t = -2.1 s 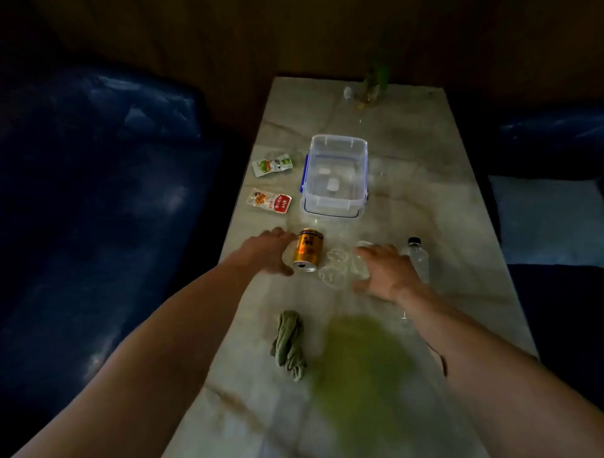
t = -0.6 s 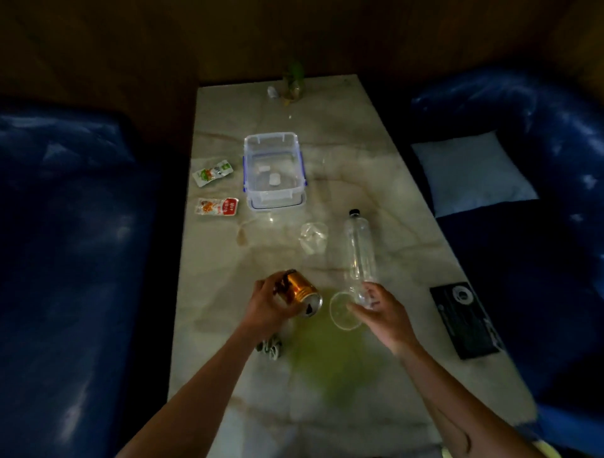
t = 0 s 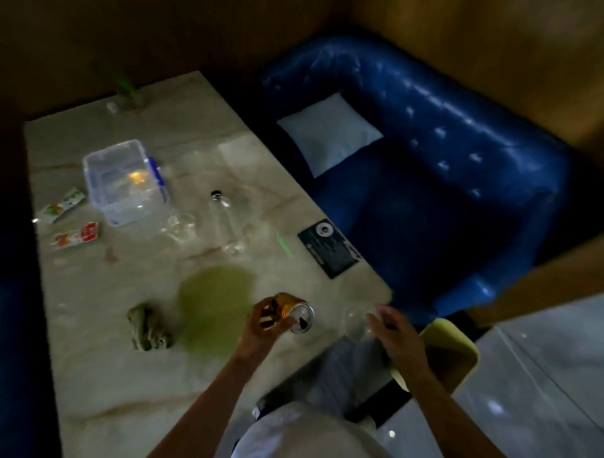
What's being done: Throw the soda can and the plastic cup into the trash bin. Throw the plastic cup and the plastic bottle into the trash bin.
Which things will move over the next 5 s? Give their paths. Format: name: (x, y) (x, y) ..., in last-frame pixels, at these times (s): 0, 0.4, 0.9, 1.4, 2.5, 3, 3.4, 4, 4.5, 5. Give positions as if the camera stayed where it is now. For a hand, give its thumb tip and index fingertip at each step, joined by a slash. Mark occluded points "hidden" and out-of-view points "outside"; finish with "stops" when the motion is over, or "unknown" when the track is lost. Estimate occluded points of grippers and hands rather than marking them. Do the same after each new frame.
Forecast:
orange soda can: (291, 313) (404, 338) (445, 371) (408, 376) (422, 360) stops
clear plastic cup: (360, 322) (488, 384) outside (444, 407) hidden hidden hidden hidden hidden hidden
left hand: (295, 323)/(283, 303) (402, 351)/(395, 326) (448, 384)/(444, 360) (413, 387)/(412, 359) (426, 378)/(428, 361) (464, 372)/(453, 358) (434, 384)/(426, 364) (279, 346)/(274, 328) (163, 325)/(162, 310) (178, 261)/(162, 242)
right hand: (371, 322)/(377, 311) (515, 389)/(504, 383) (526, 457)/outside (458, 401)/(460, 412) (444, 400)/(447, 396) (503, 405)/(501, 397) (508, 412)/(500, 388) (373, 343)/(368, 329) (279, 280)/(279, 272) (226, 235)/(236, 213)

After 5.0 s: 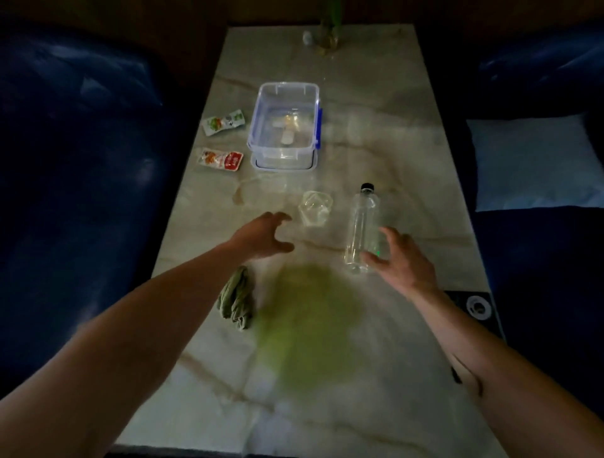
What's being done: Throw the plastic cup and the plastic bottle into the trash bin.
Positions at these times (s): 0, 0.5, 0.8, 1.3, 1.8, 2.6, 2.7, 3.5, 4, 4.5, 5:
crumpled clear plastic cup: (315, 208) (323, 210) (320, 213) (316, 241) (398, 330) outside outside outside outside outside outside
clear plastic bottle with black cap: (362, 228) (362, 226) (367, 231) (383, 282) (468, 389) outside outside outside outside outside hidden
left hand: (294, 247)/(289, 215) (317, 238)/(322, 191) (316, 240)/(317, 196) (328, 268)/(306, 222) (405, 367)/(389, 304) outside outside outside outside outside outside
right hand: (361, 251)/(382, 228) (343, 247)/(379, 214) (350, 249)/(385, 220) (356, 305)/(406, 270) (440, 423)/(505, 391) outside outside outside outside outside outside

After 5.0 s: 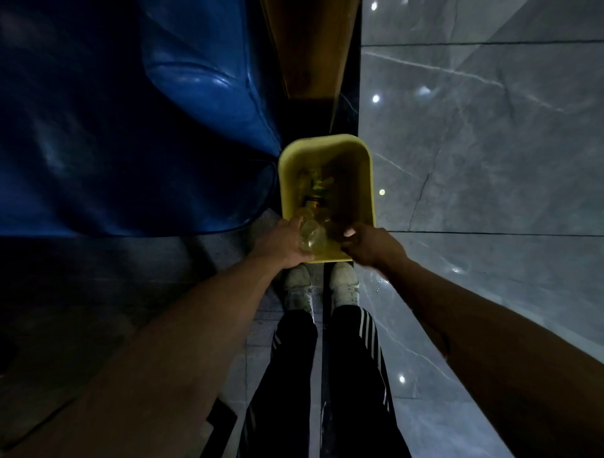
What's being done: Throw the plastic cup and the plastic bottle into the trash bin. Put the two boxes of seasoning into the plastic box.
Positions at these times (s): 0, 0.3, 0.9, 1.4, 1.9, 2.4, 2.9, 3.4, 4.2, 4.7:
left hand: (313, 257)/(299, 215) (298, 278)/(291, 258) (200, 438)/(201, 391) outside outside outside outside outside outside outside
right hand: (341, 243)/(347, 232) (350, 262)/(356, 248) outside/(335, 403) outside outside outside outside outside outside outside

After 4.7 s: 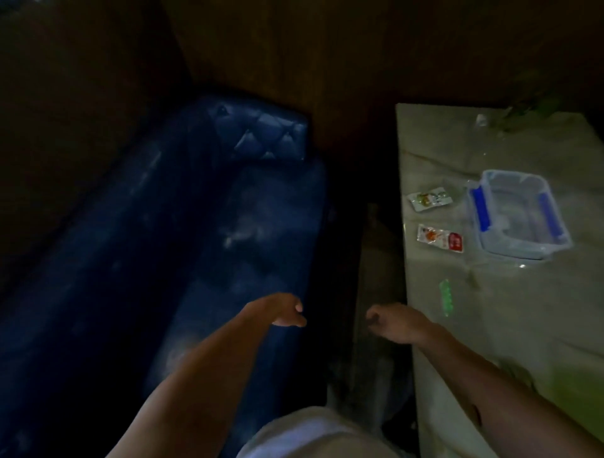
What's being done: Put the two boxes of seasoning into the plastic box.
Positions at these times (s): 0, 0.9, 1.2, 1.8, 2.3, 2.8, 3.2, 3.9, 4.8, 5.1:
green and white seasoning packet: (430, 198) (430, 198) (430, 198) (430, 198) (428, 202) (437, 194) (453, 181) (531, 175) (496, 210) (497, 209)
red and white seasoning packet: (440, 238) (440, 238) (440, 238) (440, 238) (438, 237) (442, 223) (464, 204) (548, 202) (501, 233) (504, 228)
left hand: (303, 324)/(297, 312) (352, 220)/(351, 216) (383, 207)/(383, 205) (420, 199)/(431, 196) (429, 202)/(448, 194) (445, 189)/(453, 189) (462, 181)/(465, 178) (547, 171)/(555, 172) (516, 207)/(524, 211) (514, 206)/(527, 210)
right hand: (369, 325)/(367, 316) (400, 238)/(402, 235) (417, 235)/(421, 231) (440, 234)/(456, 230) (438, 232)/(469, 239) (450, 218)/(461, 221) (476, 199)/(483, 200) (567, 196)/(577, 196) (520, 233)/(528, 234) (511, 225)/(530, 227)

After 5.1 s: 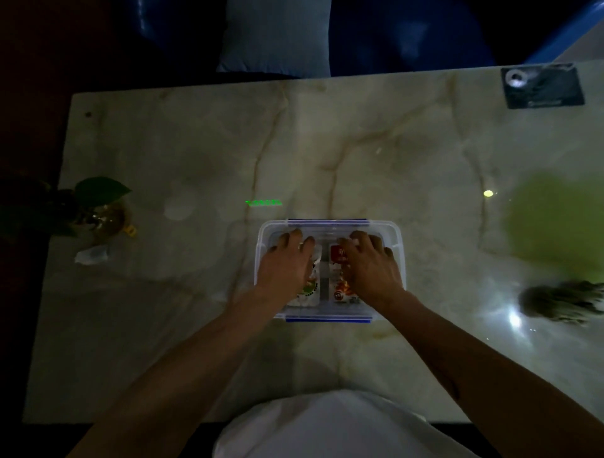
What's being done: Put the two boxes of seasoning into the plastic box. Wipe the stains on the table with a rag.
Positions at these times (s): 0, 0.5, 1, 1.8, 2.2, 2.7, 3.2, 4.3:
green and white seasoning packet: (309, 280) (311, 279) (292, 267) (287, 262) stops
red and white seasoning packet: (342, 275) (341, 275) (354, 270) (365, 267) stops
left hand: (309, 262)/(310, 242) (304, 293)/(319, 254) (293, 280)/(304, 246) (304, 291)/(303, 268) (324, 371)/(329, 347) (354, 414)/(349, 388) outside/(472, 423) outside
right hand: (344, 273)/(341, 246) (339, 295)/(333, 254) (353, 290)/(348, 253) (345, 302)/(347, 283) (358, 369)/(356, 348) (429, 455)/(425, 423) outside outside

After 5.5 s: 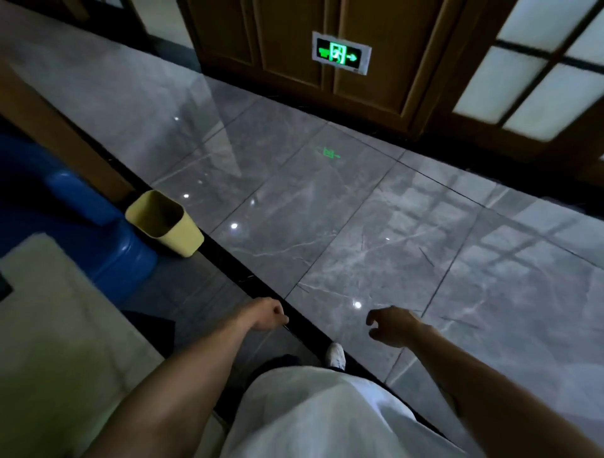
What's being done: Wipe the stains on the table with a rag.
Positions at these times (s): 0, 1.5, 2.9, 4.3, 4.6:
green rag: outside outside outside outside (13, 419)
left hand: (286, 318)/(279, 320) (92, 314)/(96, 325) outside (7, 385)/outside (39, 385)/(6, 394)
right hand: (369, 331)/(365, 321) (114, 267)/(116, 268) (26, 342)/outside (20, 342)/outside (25, 340)/outside

